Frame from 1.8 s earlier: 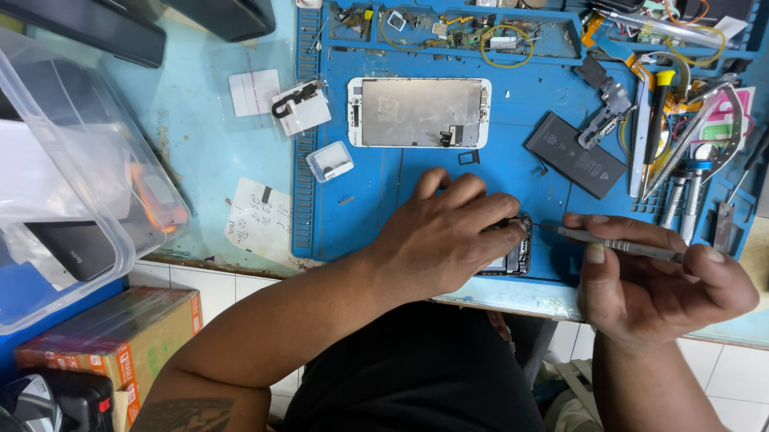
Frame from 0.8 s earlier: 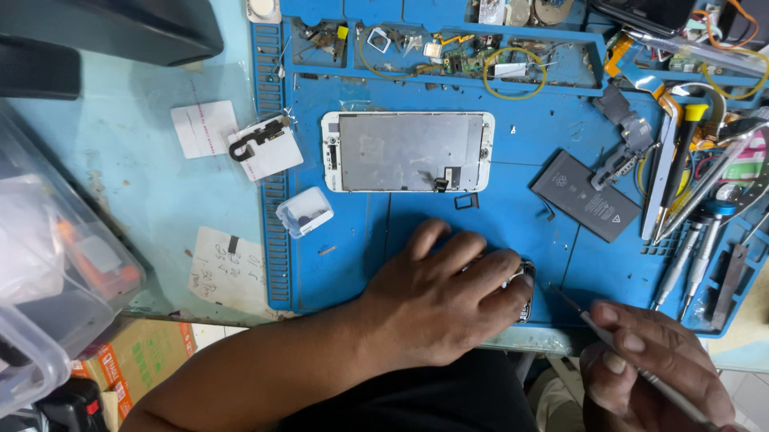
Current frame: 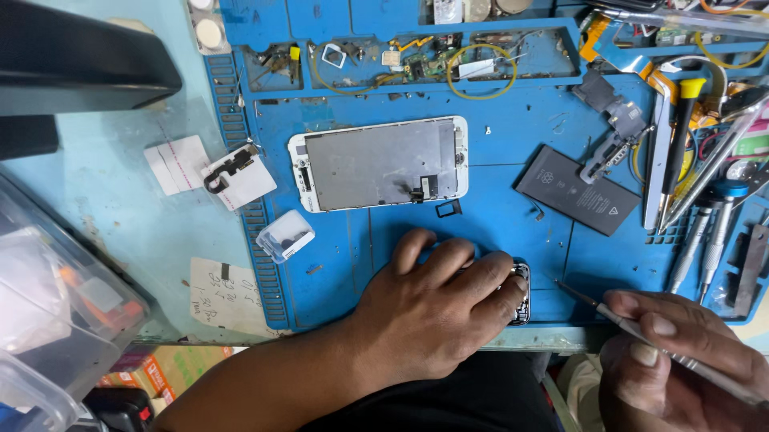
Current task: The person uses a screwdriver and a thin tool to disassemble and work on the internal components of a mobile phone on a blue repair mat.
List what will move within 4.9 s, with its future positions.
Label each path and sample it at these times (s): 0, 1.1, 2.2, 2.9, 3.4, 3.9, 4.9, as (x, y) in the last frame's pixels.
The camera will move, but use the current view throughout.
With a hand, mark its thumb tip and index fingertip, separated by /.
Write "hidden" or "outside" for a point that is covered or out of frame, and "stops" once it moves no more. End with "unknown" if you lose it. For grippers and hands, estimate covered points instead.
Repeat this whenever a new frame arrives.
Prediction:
silver precision screwdriver with red cap: (658, 346) (673, 330) (665, 322) (655, 322) (686, 323) (685, 325) (695, 324)
left hand: (501, 314)/(519, 276) (531, 348)/(543, 270) (531, 344)/(550, 281) (522, 347)/(534, 298) (566, 309)/(563, 297) (572, 315)/(571, 295) (581, 328)/(558, 319)
right hand: (649, 352)/(647, 318) (654, 307)/(662, 312) (652, 305)/(683, 307) (632, 306)/(753, 356) (662, 312)/outside (663, 315)/outside (679, 315)/outside

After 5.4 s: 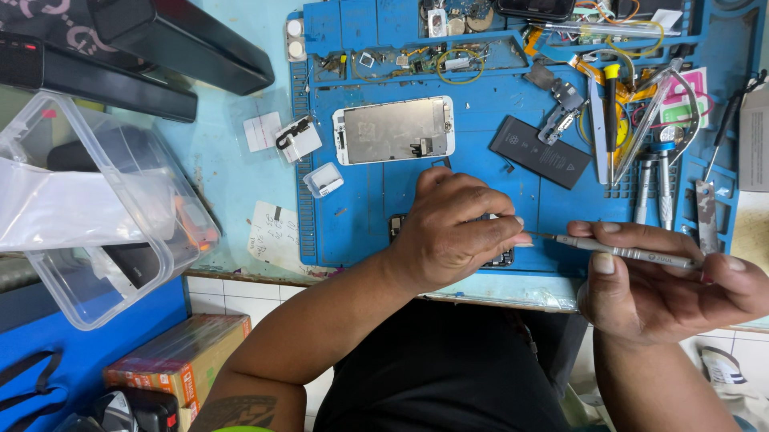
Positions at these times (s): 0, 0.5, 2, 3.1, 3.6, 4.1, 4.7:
silver precision screwdriver with red cap: (619, 251) (620, 250) (567, 232) (589, 206) (591, 207) (609, 203) (615, 207)
left hand: (525, 254)/(519, 233) (527, 252)/(517, 235) (478, 241)/(486, 227) (480, 246)/(500, 226) (479, 244)/(497, 225) (452, 224)/(456, 214) (468, 206)/(470, 209)
right hand: (609, 251)/(707, 260) (606, 250)/(707, 260) (556, 235)/(625, 232) (579, 217)/(658, 189) (583, 216)/(660, 191) (598, 217)/(677, 188) (605, 217)/(640, 200)

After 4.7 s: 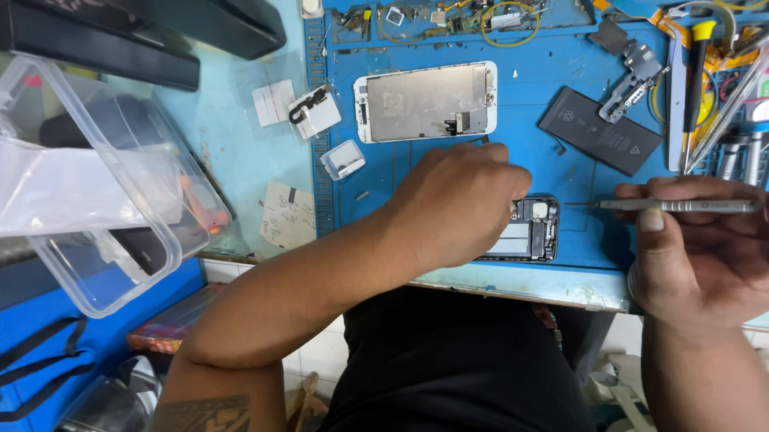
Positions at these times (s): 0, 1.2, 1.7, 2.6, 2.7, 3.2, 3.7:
silver precision screwdriver with red cap: (670, 205) (689, 207) (693, 211) (708, 197) (717, 196) (701, 205) (678, 257)
left hand: (502, 199)/(503, 203) (511, 198)/(517, 195) (508, 201)/(521, 199) (501, 221)/(518, 200) (502, 222)/(520, 199) (509, 217)/(513, 202) (512, 218)/(500, 215)
right hand: (657, 216)/(702, 199) (663, 218)/outside (661, 215)/outside (688, 214)/outside (695, 215)/outside (699, 219)/outside (664, 257)/(708, 283)

